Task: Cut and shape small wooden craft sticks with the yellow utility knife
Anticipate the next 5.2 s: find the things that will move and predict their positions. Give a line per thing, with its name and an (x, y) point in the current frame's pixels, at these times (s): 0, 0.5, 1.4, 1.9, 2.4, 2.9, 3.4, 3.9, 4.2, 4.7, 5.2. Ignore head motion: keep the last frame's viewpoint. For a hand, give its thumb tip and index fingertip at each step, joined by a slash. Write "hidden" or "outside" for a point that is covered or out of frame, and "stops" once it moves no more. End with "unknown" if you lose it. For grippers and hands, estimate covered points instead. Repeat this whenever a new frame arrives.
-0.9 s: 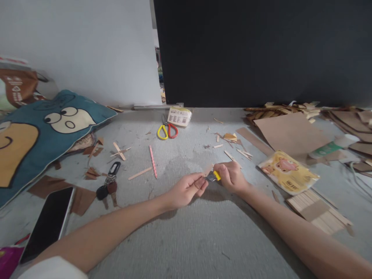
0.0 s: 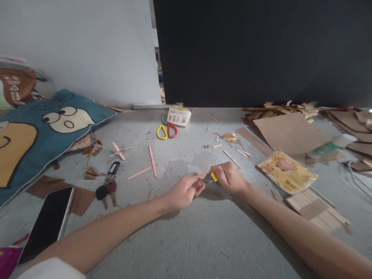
yellow utility knife: (213, 177) (213, 177) (214, 177) (213, 178) (213, 176) (214, 175) (217, 169) (221, 163) (216, 150) (220, 152) (220, 152)
flat wooden craft stick: (204, 174) (204, 173) (203, 171) (203, 172) (203, 171) (200, 170) (195, 165) (193, 161) (188, 159) stops
left hand: (207, 180)/(197, 193) (207, 181)/(197, 190) (205, 183)/(198, 190) (205, 183)/(197, 190) (202, 185)/(196, 191) (202, 182)/(195, 191) (196, 170)/(192, 185) (194, 166)/(195, 180) (190, 163)/(194, 176) stops
right hand: (214, 168)/(218, 181) (215, 168)/(217, 181) (216, 168)/(219, 180) (216, 168)/(218, 180) (215, 168)/(217, 179) (216, 167)/(218, 179) (221, 161)/(220, 175) (227, 156)/(225, 172) (214, 154)/(216, 153) (216, 171)/(219, 173) (206, 164)/(210, 173)

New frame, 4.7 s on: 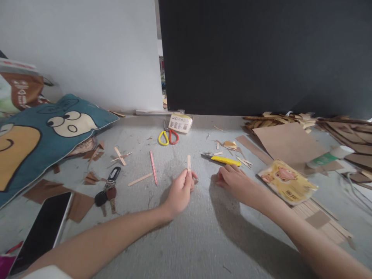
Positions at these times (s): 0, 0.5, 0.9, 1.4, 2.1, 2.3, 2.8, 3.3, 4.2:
flat wooden craft stick: (189, 166) (191, 166) (194, 167) (193, 166) (198, 168) (197, 168) (197, 168) (199, 169) (196, 168)
thin wooden stick piece: hidden (209, 180) (202, 168) (200, 172) stops
left hand: (192, 170)/(195, 180) (194, 170)/(196, 181) (195, 175)/(198, 177) (194, 175)/(196, 177) (195, 177)/(201, 170) (194, 177)/(199, 169) (195, 177)/(200, 169) (196, 177)/(201, 168) (196, 176)/(198, 173)
right hand: (217, 179)/(220, 181) (208, 171)/(211, 180) (209, 169)/(215, 175) (206, 176)/(204, 177) (203, 179)/(202, 183) (202, 178)/(200, 183) (203, 177)/(200, 182) (201, 180)/(199, 185) (202, 180)/(198, 182)

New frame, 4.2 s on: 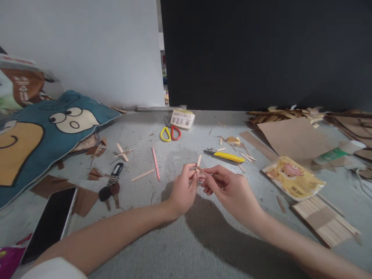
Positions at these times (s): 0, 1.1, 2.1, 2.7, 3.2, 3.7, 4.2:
flat wooden craft stick: (198, 164) (208, 169) (218, 177) (213, 169) (209, 168) (195, 159) (191, 157)
left hand: (199, 172)/(200, 169) (205, 175)/(207, 172) (213, 183)/(216, 182) (210, 178)/(209, 175) (206, 175)/(207, 175) (197, 165)/(195, 166) (195, 162)/(195, 162)
right hand: (204, 176)/(201, 178) (211, 175)/(206, 177) (212, 178)/(205, 182) (212, 173)/(212, 174) (213, 163)/(210, 176) (205, 169)/(206, 168) (219, 156)/(218, 155)

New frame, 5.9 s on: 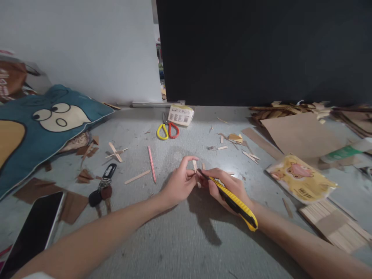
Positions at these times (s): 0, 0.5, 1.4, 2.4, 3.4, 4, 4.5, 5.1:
yellow utility knife: (232, 199) (230, 200) (231, 183) (221, 194) (225, 178) (228, 164) stops
left hand: (204, 173)/(199, 163) (203, 174)/(199, 162) (194, 180)/(198, 170) (199, 182)/(199, 171) (203, 184)/(200, 170) (202, 184)/(200, 170) (202, 185)/(199, 176) (201, 185)/(199, 182)
right hand: (210, 181)/(201, 174) (210, 181)/(200, 176) (208, 173)/(203, 171) (204, 179)/(198, 179) (205, 168)/(205, 175) (206, 162)/(206, 166) stops

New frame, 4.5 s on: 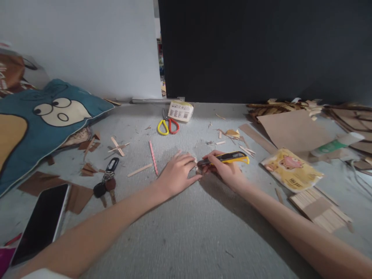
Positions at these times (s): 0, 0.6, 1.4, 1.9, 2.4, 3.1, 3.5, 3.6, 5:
yellow utility knife: (227, 158) (226, 158) (227, 158) (228, 160) (228, 170) (225, 172) (226, 165) (226, 161) (232, 159)

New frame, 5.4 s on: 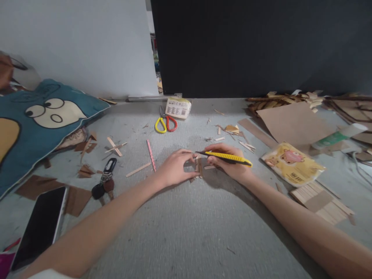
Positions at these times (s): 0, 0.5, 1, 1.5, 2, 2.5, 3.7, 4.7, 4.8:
yellow utility knife: (226, 157) (224, 144) (222, 144) (222, 145) (218, 143) (219, 148) (219, 148) (221, 152) (222, 151)
left hand: (199, 174)/(196, 166) (199, 174)/(196, 172) (199, 174)/(195, 173) (199, 175)/(195, 174) (198, 173)/(195, 175) (200, 175)/(196, 161) (203, 174)/(197, 162) (206, 179)/(199, 162) (204, 180)/(199, 162)
right hand: (207, 157)/(206, 153) (205, 150)/(205, 153) (203, 152)/(203, 155) (202, 152)/(202, 155) (200, 152)/(201, 158) (200, 155)/(200, 161) (200, 156)/(200, 163) (202, 158)/(201, 163) (202, 158)/(202, 164)

